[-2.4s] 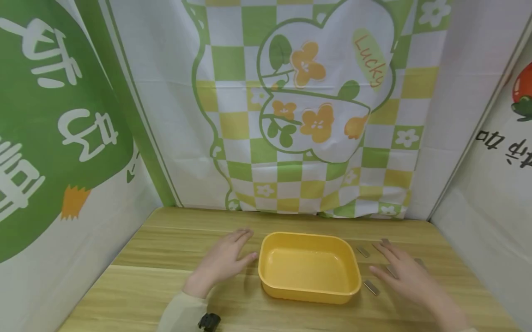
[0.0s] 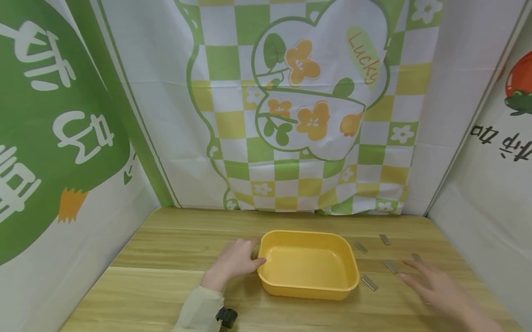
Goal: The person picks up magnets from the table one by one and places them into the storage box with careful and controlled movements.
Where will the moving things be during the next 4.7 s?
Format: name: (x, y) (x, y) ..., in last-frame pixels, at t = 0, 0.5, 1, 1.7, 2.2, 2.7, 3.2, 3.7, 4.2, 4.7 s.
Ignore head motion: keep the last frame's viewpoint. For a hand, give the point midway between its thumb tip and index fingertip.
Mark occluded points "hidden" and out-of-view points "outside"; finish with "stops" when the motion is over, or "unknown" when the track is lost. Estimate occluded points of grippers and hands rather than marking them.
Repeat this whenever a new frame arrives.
right hand: (391, 264) (398, 268) (405, 273) (411, 280) (412, 284) (412, 288) (413, 287) stops

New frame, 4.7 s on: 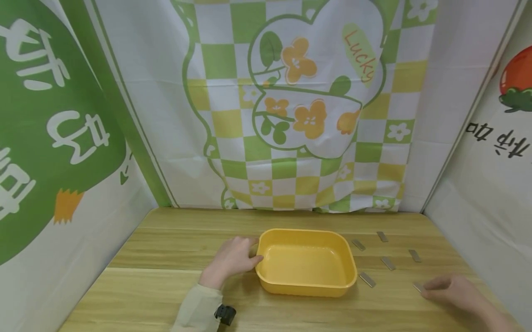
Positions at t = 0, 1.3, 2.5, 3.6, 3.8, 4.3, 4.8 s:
small flat silver magnet: (419, 288) (420, 289) (420, 290) (418, 284) (417, 281) (411, 273) (402, 266)
right hand: (413, 285) (416, 288) (415, 290) (413, 282) (413, 280) (406, 271) (397, 263)

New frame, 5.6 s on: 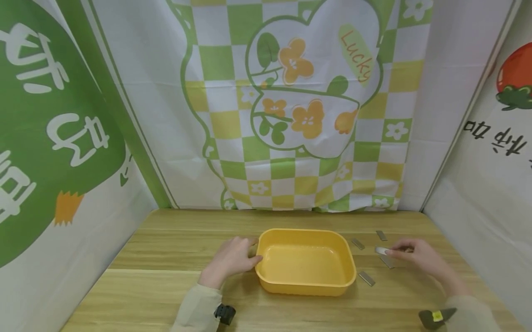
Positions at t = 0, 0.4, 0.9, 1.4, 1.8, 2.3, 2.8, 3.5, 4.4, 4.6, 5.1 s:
small flat silver magnet: (383, 251) (375, 248) (365, 245) (353, 242) (346, 240) (339, 238) (331, 236) (316, 234) (302, 238) (300, 239) (295, 242)
right hand: (378, 249) (370, 247) (360, 244) (349, 240) (343, 238) (334, 236) (327, 233) (312, 231) (299, 236) (296, 237) (292, 239)

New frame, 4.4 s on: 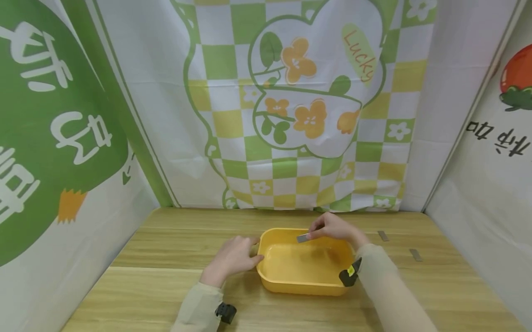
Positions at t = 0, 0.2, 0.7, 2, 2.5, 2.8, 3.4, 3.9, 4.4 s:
small flat silver magnet: (303, 238) (301, 239) (296, 242) (289, 250) (292, 256) stops
right hand: (300, 236) (298, 237) (293, 238) (288, 245) (293, 237) (298, 236) (306, 233) (315, 228) (323, 226)

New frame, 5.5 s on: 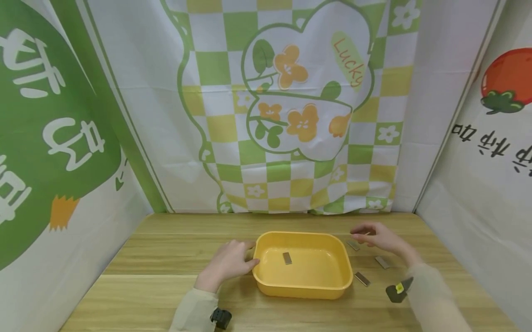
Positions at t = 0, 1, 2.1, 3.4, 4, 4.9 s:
right hand: (344, 232) (365, 235) (386, 240) (398, 247) (402, 250) (398, 252)

